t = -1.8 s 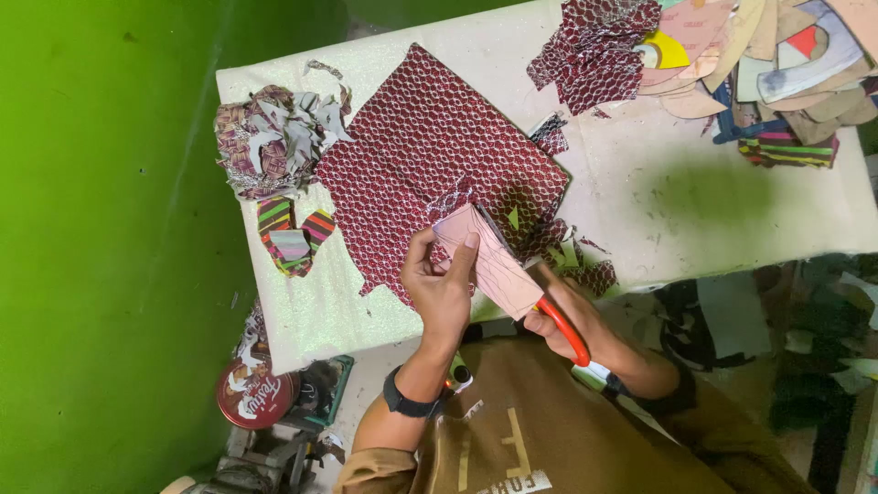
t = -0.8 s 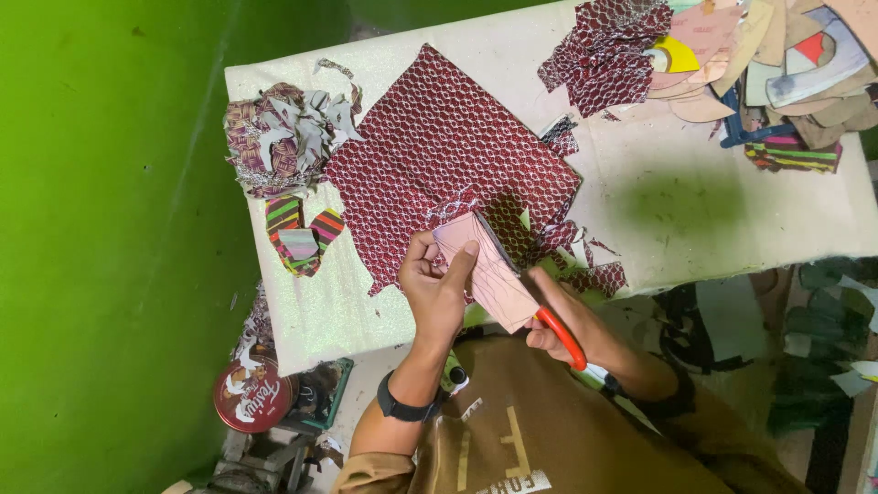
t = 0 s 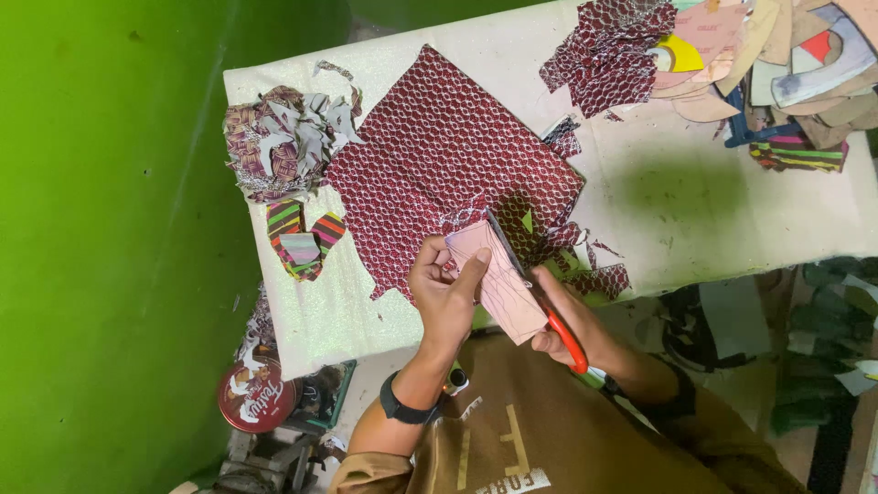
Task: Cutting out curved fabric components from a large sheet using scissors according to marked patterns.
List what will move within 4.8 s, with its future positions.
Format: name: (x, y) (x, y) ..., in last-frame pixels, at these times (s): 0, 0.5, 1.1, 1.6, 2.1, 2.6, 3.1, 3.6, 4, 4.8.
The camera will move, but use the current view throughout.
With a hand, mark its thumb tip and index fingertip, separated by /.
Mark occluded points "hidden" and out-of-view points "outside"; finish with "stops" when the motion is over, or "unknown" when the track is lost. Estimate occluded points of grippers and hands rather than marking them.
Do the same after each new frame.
curved pink template with maroon fabric piece: (495, 279) (500, 285) (497, 289) (489, 291) (503, 292) (507, 294) (509, 295) stops
left hand: (483, 252)/(468, 251) (491, 256)/(476, 252) (489, 261)/(472, 258) (480, 264)/(457, 257) (495, 262)/(473, 257) (497, 263)/(478, 259) (500, 263)/(481, 260) (502, 264)/(482, 264) stops
right hand: (535, 348)/(524, 273) (537, 351)/(522, 277) (539, 355)/(519, 280) (547, 336)/(538, 297) (551, 335)/(529, 277) (522, 328)/(528, 279) (518, 327)/(529, 284) (554, 338)/(533, 288) (550, 331)/(539, 291) (546, 330)/(530, 276)

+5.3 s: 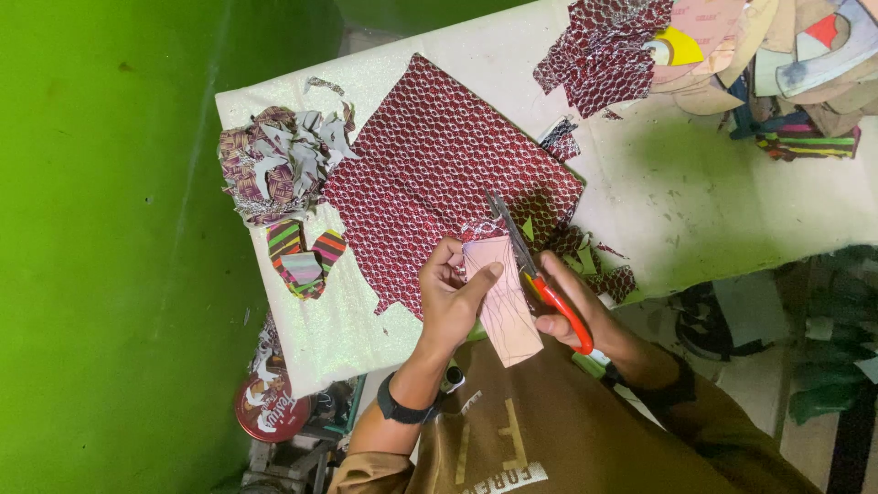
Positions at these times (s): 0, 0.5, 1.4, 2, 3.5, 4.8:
scissors with red and yellow handles: (536, 281) (539, 278) (540, 275) (584, 254) (603, 295) (610, 285)
curved pink template with maroon fabric piece: (501, 301) (504, 301) (504, 302) (498, 299) (490, 295) (523, 289)
left hand: (496, 266)/(476, 266) (500, 266)/(481, 264) (502, 268)/(485, 264) (499, 270)/(484, 263) (504, 273)/(504, 252) (541, 266)/(538, 253)
right hand: (539, 324)/(526, 274) (540, 325)/(537, 282) (557, 327)/(528, 273) (593, 289)/(562, 245) (618, 277)/(586, 316) (633, 276)/(604, 310)

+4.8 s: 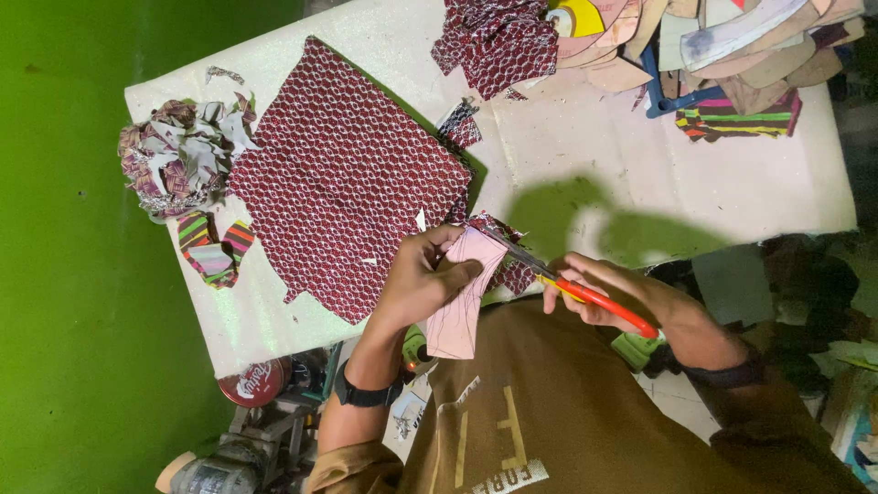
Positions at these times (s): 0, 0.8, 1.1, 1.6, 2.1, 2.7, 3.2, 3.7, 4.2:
scissors with red and yellow handles: (556, 279) (554, 276) (553, 277) (545, 279) (542, 282) (541, 281) (543, 277) (542, 220) (530, 210)
curved pink template with maroon fabric piece: (461, 292) (458, 290) (459, 291) (459, 294) (459, 299) (463, 303) (462, 304) (475, 295) (489, 279)
left hand: (478, 268)/(475, 253) (474, 262)/(474, 244) (476, 264)/(474, 245) (477, 269)/(472, 254) (478, 274)/(480, 259) (482, 281)/(480, 269) (480, 282)/(481, 253) (492, 273)/(493, 251) (504, 257)/(509, 224)
right hand: (577, 268)/(552, 304) (571, 263)/(574, 289) (567, 306)/(561, 290) (560, 322)/(558, 294) (555, 306)/(561, 293) (555, 322)/(551, 286) (558, 315)/(554, 288) (534, 268)/(532, 237) (517, 248)/(528, 216)

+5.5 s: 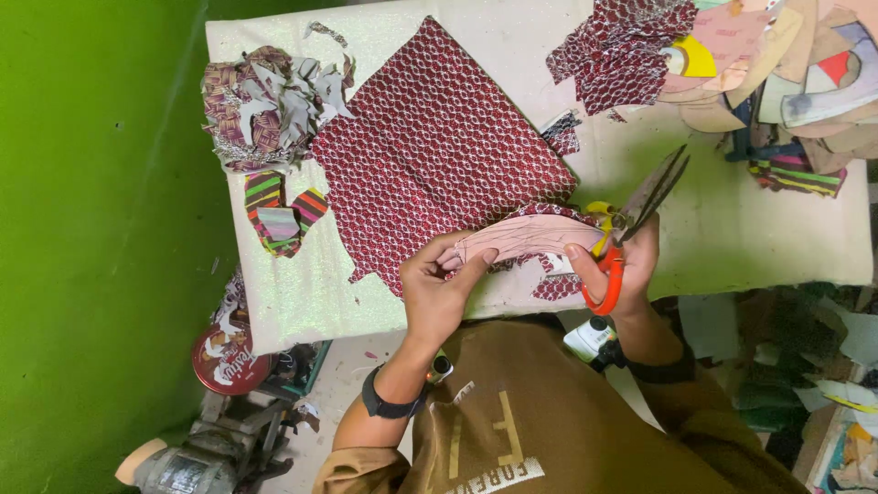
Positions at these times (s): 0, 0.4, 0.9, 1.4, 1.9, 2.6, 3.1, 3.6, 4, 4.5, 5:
scissors with red and yellow handles: (620, 231) (611, 234) (571, 233) (560, 204) (541, 202) (528, 209) (580, 201) (600, 193) (634, 199) (643, 247) (650, 242)
curved pink template with maroon fabric piece: (524, 236) (515, 242) (492, 231) (483, 210) (465, 200) (454, 202) (465, 198) (525, 186) (534, 184) (540, 156) (543, 151)
left hand: (488, 255)/(481, 237) (473, 257)/(466, 241) (452, 234)/(439, 217) (449, 266)/(453, 198) (478, 238)/(440, 188) (480, 230)/(467, 217) (484, 224)/(475, 214) (541, 224)/(518, 228) (564, 220)/(555, 202) (582, 188)/(562, 173) (590, 186)/(569, 176)
right hand: (574, 248)/(613, 204) (566, 254)/(599, 217) (534, 250)/(566, 227) (516, 231)/(551, 212) (501, 227)/(536, 213) (494, 230)/(529, 211) (541, 233)/(562, 206) (566, 225)/(601, 200) (606, 232)/(624, 208) (654, 257)/(630, 260) (642, 282)/(638, 242)

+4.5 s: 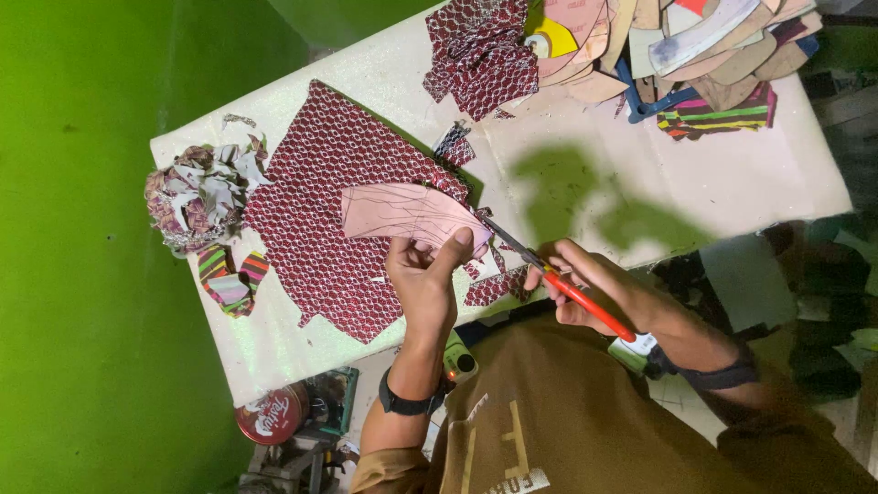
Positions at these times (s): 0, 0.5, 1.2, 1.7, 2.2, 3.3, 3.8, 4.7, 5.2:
scissors with red and yellow handles: (546, 270) (542, 269) (536, 275) (518, 283) (515, 292) (512, 300) stops
curved pink template with maroon fabric piece: (416, 214) (413, 210) (409, 220) (391, 238) (389, 249) (389, 258) (394, 262) (403, 270) (410, 270)
left hand: (461, 235)/(442, 223) (465, 232)/(446, 226) (464, 244)/(444, 233) (441, 253)/(422, 244) (440, 262)/(419, 256) (440, 271)/(420, 263) (445, 276)/(427, 275) (451, 282)/(436, 269) (457, 284)/(442, 271)
right hand: (556, 280)/(540, 284) (542, 311)/(532, 271) (550, 322)/(538, 288) (523, 324)/(516, 290) (515, 334)/(530, 299) (519, 346)/(536, 307) (508, 339)/(526, 305) (514, 352)/(533, 308) (518, 347)/(531, 305)

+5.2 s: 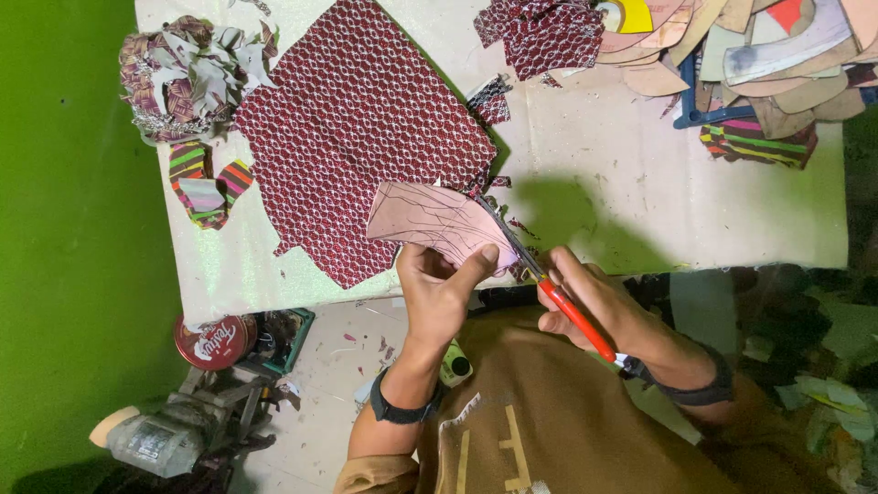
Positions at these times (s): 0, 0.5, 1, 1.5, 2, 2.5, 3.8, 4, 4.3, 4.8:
scissors with red and yellow handles: (542, 280) (542, 281) (544, 280) (549, 277) (553, 274) (553, 273) (555, 237) (548, 212) (516, 225) (511, 225)
curved pink template with maroon fabric piece: (440, 222) (444, 225) (451, 227) (457, 229) (465, 235) (468, 235) (461, 244) (459, 246) (449, 229) (442, 229)
left hand: (490, 249)/(476, 231) (492, 255)/(477, 234) (497, 258)/(487, 237) (498, 266)/(488, 241) (503, 273)/(496, 248) (504, 276)/(495, 250) (498, 283)/(488, 252) (495, 283)/(485, 256) (482, 267)/(451, 225) (464, 270)/(409, 202)
right hand: (539, 329)/(556, 287) (537, 331)/(555, 289) (534, 326)/(557, 286) (545, 328)/(556, 273) (559, 335)/(568, 278) (562, 338)/(566, 279) (543, 274)/(564, 233) (544, 231)/(567, 205) (519, 241)/(527, 211) (522, 240)/(527, 212)

